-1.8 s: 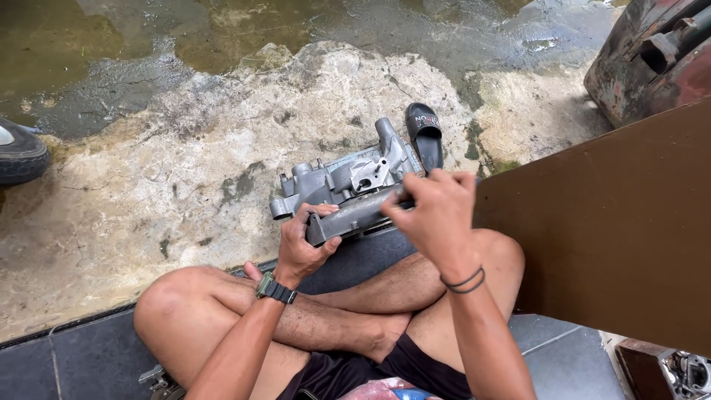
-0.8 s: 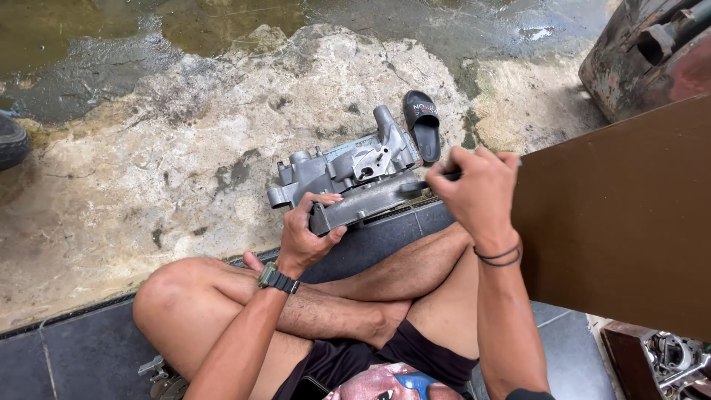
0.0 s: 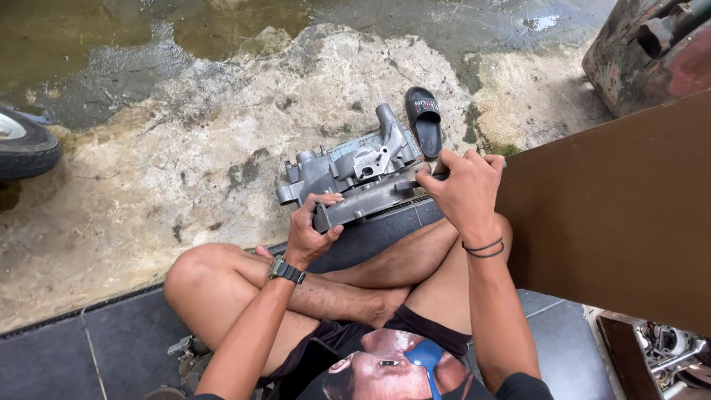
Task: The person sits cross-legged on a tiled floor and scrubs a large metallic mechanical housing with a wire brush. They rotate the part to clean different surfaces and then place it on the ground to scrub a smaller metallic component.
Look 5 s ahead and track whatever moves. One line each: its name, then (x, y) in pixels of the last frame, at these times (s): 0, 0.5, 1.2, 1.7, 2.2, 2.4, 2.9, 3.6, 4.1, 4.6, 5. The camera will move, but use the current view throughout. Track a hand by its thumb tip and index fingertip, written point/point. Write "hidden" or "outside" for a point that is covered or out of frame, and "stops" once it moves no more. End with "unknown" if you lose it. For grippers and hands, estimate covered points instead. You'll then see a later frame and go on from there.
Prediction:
small dark-handled wire brush: (437, 178) (416, 181) (435, 184) (429, 199) (435, 214) (441, 218) (436, 218) (430, 219) (422, 230) (430, 217) (417, 221)
left hand: (347, 224)/(334, 206) (333, 213)/(335, 204) (337, 220)/(331, 212) (360, 239)/(337, 218) (370, 244)/(345, 223) (367, 242)/(342, 222) (370, 243)/(347, 221) (365, 239)/(340, 217) stops
right hand: (418, 171)/(436, 178) (402, 177)/(419, 185) (420, 179)/(438, 187) (415, 195)/(430, 207) (427, 202)/(443, 218) (435, 218)/(438, 214) (424, 219)/(429, 215) (420, 221)/(423, 214) (409, 228)/(412, 223) (418, 216)/(423, 214) (407, 218)/(411, 216)

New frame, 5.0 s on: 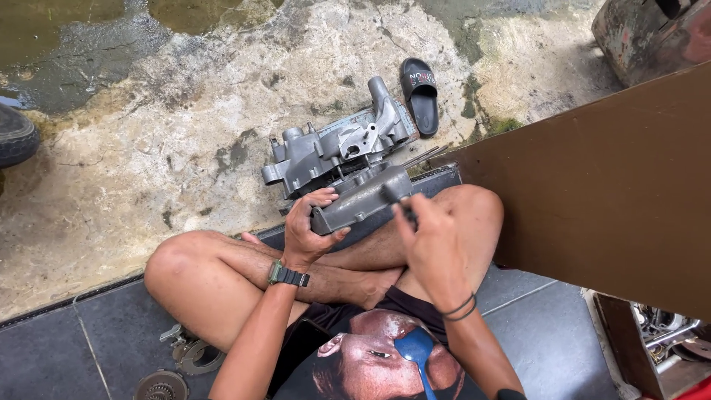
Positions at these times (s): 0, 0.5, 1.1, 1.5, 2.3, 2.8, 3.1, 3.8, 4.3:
small dark-handled wire brush: (407, 211) (402, 218) (433, 191) (440, 185) (428, 182) (399, 194) (400, 193) (427, 182) (415, 189)
left hand: (354, 225)/(329, 205) (351, 225)/(326, 206) (350, 224)/(326, 205) (349, 224)/(325, 205) (354, 219)/(330, 197) (338, 206)/(331, 197) (336, 203)/(327, 199) (338, 203)/(324, 200) (345, 206)/(331, 200)
right hand: (396, 208)/(401, 206) (386, 214)/(392, 214) (413, 191)/(419, 189) (408, 187)/(423, 185) (383, 191)/(404, 185) (364, 204)/(381, 200) (370, 202)/(386, 198) (386, 172)/(404, 189) (383, 181)/(398, 191)

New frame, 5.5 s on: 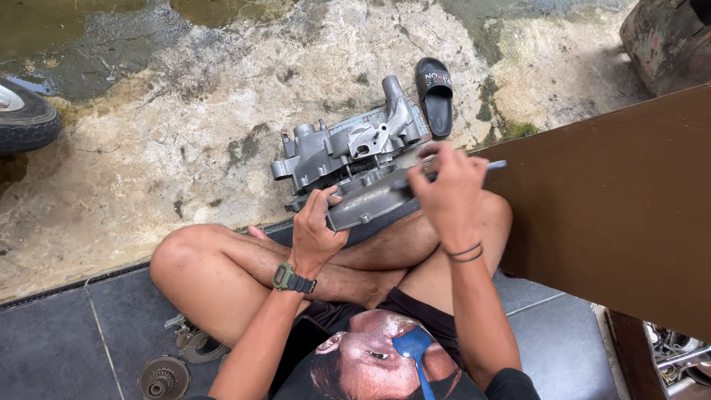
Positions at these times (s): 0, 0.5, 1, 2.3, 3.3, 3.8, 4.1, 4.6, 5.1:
small dark-handled wire brush: (442, 174) (434, 164) (427, 153) (411, 174) (440, 190) (435, 196) (412, 201) (447, 184) (429, 200)
right hand: (414, 168)/(416, 160) (406, 164)/(407, 152) (391, 162)/(402, 152) (376, 188)/(386, 174) (410, 183)/(416, 178) (409, 188)/(414, 184) (392, 191)/(398, 187) (423, 178)/(428, 174) (406, 191)/(409, 188)

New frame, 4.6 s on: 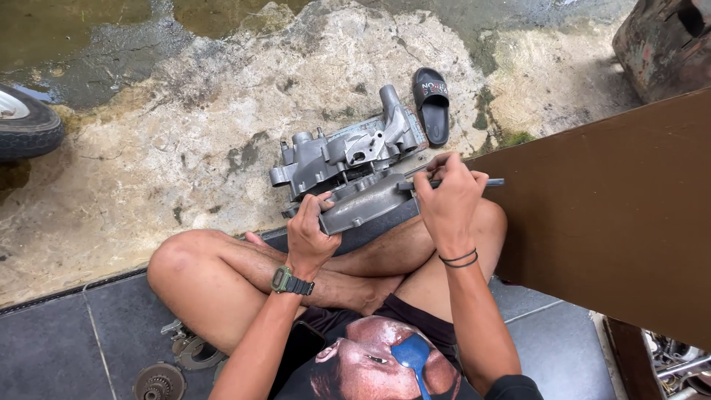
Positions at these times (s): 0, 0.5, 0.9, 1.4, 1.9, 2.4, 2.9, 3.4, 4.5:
small dark-handled wire brush: (442, 183) (425, 199) (418, 201) (421, 191) (435, 187) (435, 198) (432, 203) (430, 207) (438, 206)
right hand: (418, 178)/(424, 174) (402, 191)/(405, 187) (396, 192)/(401, 187) (395, 183)/(401, 179) (409, 173)/(413, 170) (408, 187)/(413, 184) (404, 193)/(410, 190) (398, 194)/(406, 192) (412, 195)/(418, 188)

